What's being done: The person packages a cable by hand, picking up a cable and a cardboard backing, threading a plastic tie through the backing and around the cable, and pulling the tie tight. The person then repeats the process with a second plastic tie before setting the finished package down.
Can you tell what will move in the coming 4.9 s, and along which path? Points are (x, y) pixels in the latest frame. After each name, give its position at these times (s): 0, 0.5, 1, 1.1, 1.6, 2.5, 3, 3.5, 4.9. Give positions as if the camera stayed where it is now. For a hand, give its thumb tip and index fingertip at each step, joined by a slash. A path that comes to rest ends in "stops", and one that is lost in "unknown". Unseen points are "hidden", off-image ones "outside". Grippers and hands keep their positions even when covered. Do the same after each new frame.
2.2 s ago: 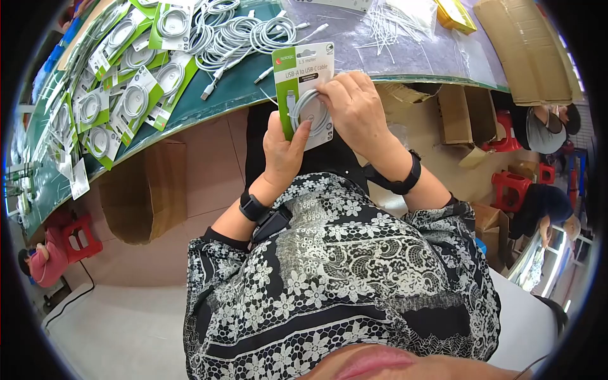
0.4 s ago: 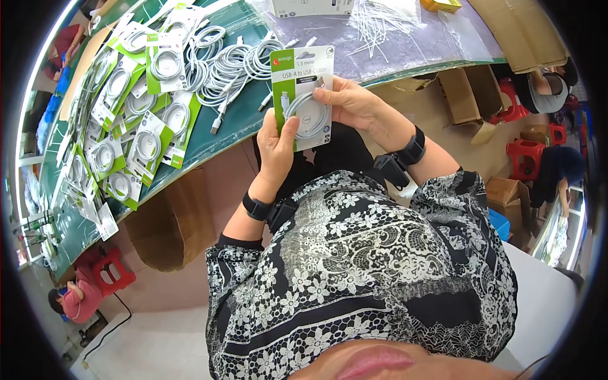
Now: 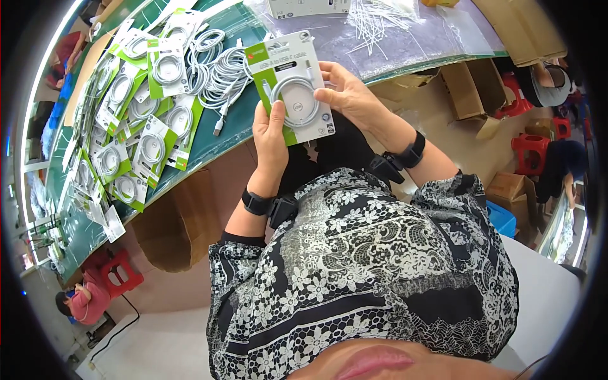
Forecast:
green-white card with mounted cable: (290, 88) (302, 81) (310, 77) (305, 69) (296, 79) (161, 74) (168, 75) stops
coiled white USB cable: (240, 63) (240, 63) (240, 63) (240, 63) (240, 63) (240, 63) (240, 63) (274, 64) (330, 85)
left hand: (278, 103)/(285, 91) (286, 94)/(290, 82) (299, 99)/(295, 83) (294, 95)/(291, 79) (301, 103)/(289, 90) (164, 82)/(170, 71) (218, 67)/(223, 62) (261, 52)/(250, 49) (286, 80)/(303, 90)
right hand: (316, 87)/(306, 76) (316, 86)/(307, 80) (320, 68)/(308, 64) (321, 61)/(316, 57) (303, 77)/(304, 64) (329, 77)/(320, 69) (338, 78)/(334, 75) (332, 77)/(328, 76) (360, 78)/(331, 84)

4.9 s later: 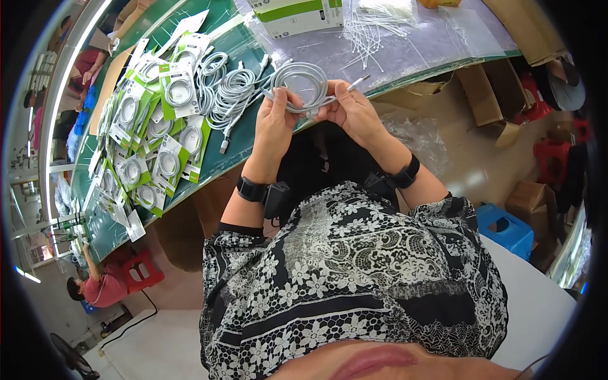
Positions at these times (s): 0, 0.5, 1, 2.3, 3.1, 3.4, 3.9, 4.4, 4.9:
coiled white USB cable: (298, 87) (297, 88) (317, 80) (350, 67) (365, 44) (359, 49) (324, 64) (311, 32) (284, 65)
green-white cardboard backing: hidden hidden hidden hidden outside outside outside (299, 36) (287, 73)
left hand: (275, 89)/(292, 97) (267, 89)/(287, 94) (297, 72)/(304, 87) (316, 63)/(330, 71) (283, 21)/(275, 7) (268, 13)/(263, 6) (257, 11)/(256, 8) (264, 23)/(262, 22) (296, 88)/(289, 76)
right hand: (342, 81)/(318, 89) (348, 76)/(326, 87) (335, 76)/(323, 82) (356, 71)/(340, 80) (379, 63)/(367, 58) (370, 67)/(360, 64) (340, 78)/(332, 77) (329, 51)/(321, 48) (316, 78)/(308, 76)

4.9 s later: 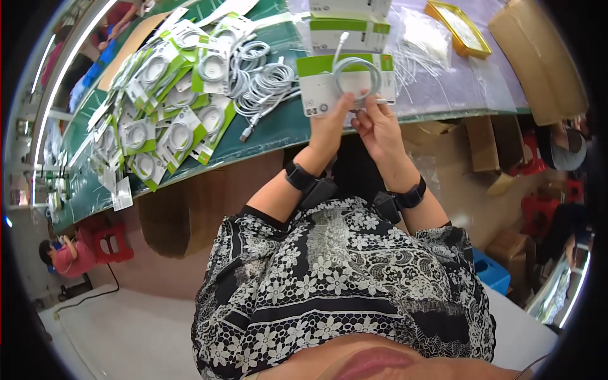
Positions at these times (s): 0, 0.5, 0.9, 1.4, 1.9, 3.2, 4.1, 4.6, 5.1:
coiled white USB cable: (356, 79) (346, 88) (344, 95) (335, 105) (330, 106) (331, 80) (329, 81) (328, 82) (307, 59)
green-white cardboard backing: (346, 84) (339, 92) (341, 98) (338, 108) (345, 113) (349, 87) (349, 87) (350, 88) (325, 67)
white plastic zip tie: hidden hidden hidden hidden (405, 89) (353, 120) (350, 119) (349, 121) (337, 115)
left hand: (350, 100)/(344, 86) (338, 99)/(336, 89) (340, 106)/(342, 97) (333, 115)/(335, 107) (329, 116)/(329, 104) (325, 88)/(339, 83) (324, 89)/(338, 84) (323, 91)/(337, 86) (307, 81)/(315, 80)
right hand: (371, 97)/(363, 92) (367, 107)/(366, 91) (359, 116)/(356, 107) (348, 127)/(349, 118) (402, 93)/(409, 89) (373, 129)/(373, 125) (363, 128)/(364, 124) (356, 127)/(357, 123) (374, 123)/(375, 117)

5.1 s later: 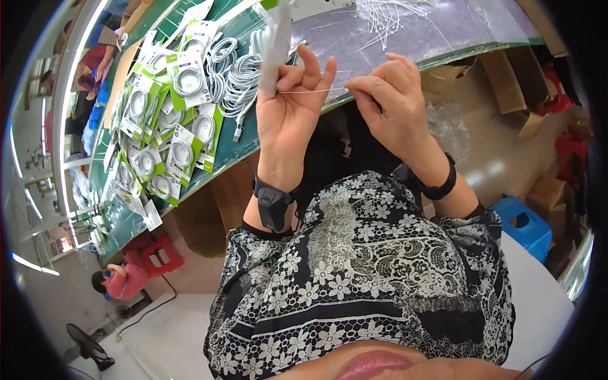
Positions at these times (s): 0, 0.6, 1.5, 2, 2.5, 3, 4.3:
coiled white USB cable: (258, 43) (277, 47) (303, 54) (326, 63) (327, 67) (381, 90) hidden
green-white cardboard backing: (276, 46) (260, 49) (326, 60) (330, 69) (329, 66) (354, 88) (397, 129)
white plastic zip tie: (312, 91) (308, 88) (306, 109) (328, 121) (332, 94) (336, 75) (341, 109)
left hand: (270, 65)/(273, 62) (258, 63)/(261, 66) (307, 72)/(317, 59) (325, 88)/(325, 72) (324, 88)/(321, 71) (341, 105)/(333, 89) (362, 127)/(360, 115)
right hand: (360, 89)/(356, 82) (351, 88)/(348, 83) (364, 104)/(360, 89) (344, 105)/(339, 80) (351, 103)/(351, 99) (349, 108)/(350, 97) (356, 165)/(342, 150)

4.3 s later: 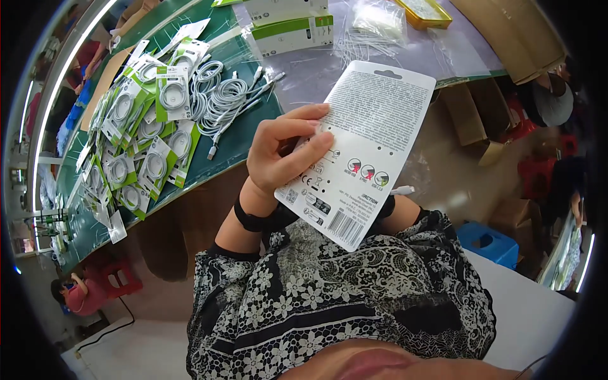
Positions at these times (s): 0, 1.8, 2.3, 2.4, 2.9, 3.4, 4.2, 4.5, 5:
coiled white USB cable: hidden (316, 101) (312, 101) (312, 100) (308, 101) (311, 102) (314, 105) (360, 124) (341, 114)
green-white cardboard backing: (359, 152) (306, 92) (303, 97) (303, 96) (297, 91) (297, 93) (300, 98) (327, 128) (326, 116)
white plastic zip tie: (314, 130) (316, 113) (315, 107) (317, 103) (314, 115) (316, 114) (317, 112) (316, 114) (315, 117)
left hand: (330, 147)/(330, 135) (306, 111)/(303, 98) (303, 120)/(304, 107) (304, 121)/(304, 109) (301, 116)/(298, 105) (303, 116)/(294, 101) (305, 122)/(292, 107) (322, 136)/(302, 125) (316, 129)/(304, 120)
right hand: (321, 187)/(310, 173) (325, 124)/(329, 120) (323, 117)/(325, 107) (323, 117)/(322, 110) (329, 118)/(323, 108) (331, 119)/(326, 110) (331, 119)/(326, 110) (326, 137)/(334, 118) (327, 129)/(332, 119)

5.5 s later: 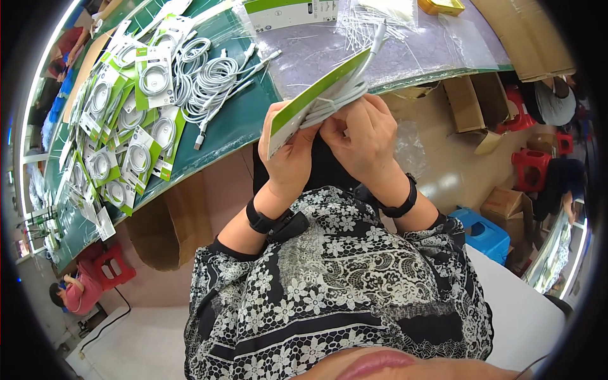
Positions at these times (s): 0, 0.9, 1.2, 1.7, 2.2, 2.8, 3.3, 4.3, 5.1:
coiled white USB cable: (334, 103) (309, 101) (307, 90) (306, 90) (305, 99) (291, 94) (300, 93) (302, 120) (309, 107)
green-white cardboard backing: (315, 101) (304, 94) (306, 87) (308, 93) (308, 103) (302, 96) (307, 97) (307, 110) (304, 108)
white plastic zip tie: (314, 113) (305, 126) (305, 115) (306, 111) (305, 117) (297, 116) (301, 117) hidden hidden
left hand: (316, 121)/(302, 104) (294, 119)/(298, 104) (295, 109)/(299, 94) (296, 112)/(299, 97) (300, 119)/(301, 102) (292, 115)/(290, 98) (289, 115)/(293, 108) (246, 119)/(264, 99) (284, 108)/(289, 96)
right hand: (332, 111)/(336, 111) (307, 117)/(306, 92) (310, 112)/(315, 84) (334, 111)/(331, 99) (328, 121)/(323, 113) (357, 104)/(359, 87) (315, 120)/(308, 107) (356, 99)/(335, 101) (342, 77)/(347, 72)

